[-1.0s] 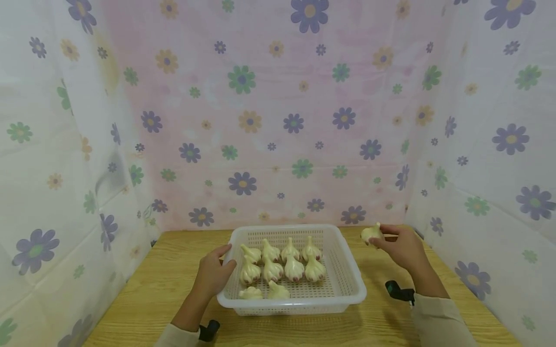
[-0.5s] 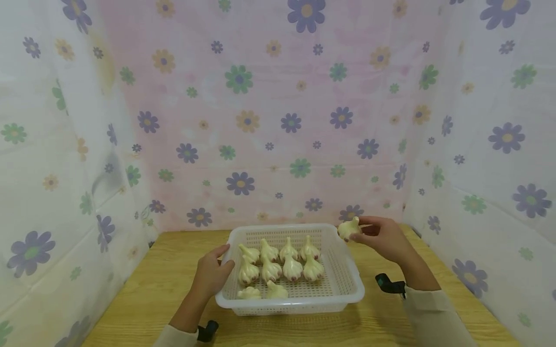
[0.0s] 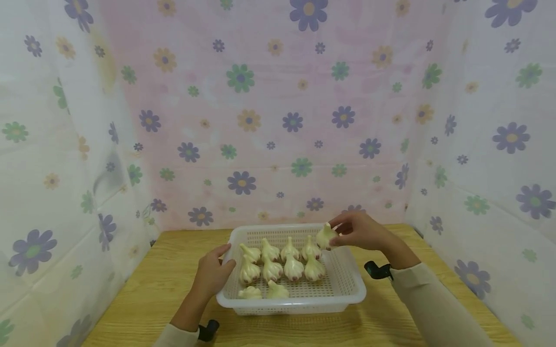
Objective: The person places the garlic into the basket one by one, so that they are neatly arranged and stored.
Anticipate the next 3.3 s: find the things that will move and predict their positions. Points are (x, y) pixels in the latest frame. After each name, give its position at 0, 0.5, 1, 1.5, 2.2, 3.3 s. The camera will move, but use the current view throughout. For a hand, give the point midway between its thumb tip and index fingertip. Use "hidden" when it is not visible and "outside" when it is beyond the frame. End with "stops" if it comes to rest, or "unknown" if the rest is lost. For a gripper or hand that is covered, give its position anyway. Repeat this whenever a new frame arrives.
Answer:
white garlic bulb: (326, 237) (311, 259) (307, 280) (305, 289) stops
right hand: (334, 235) (319, 258) (321, 273) (310, 284) stops

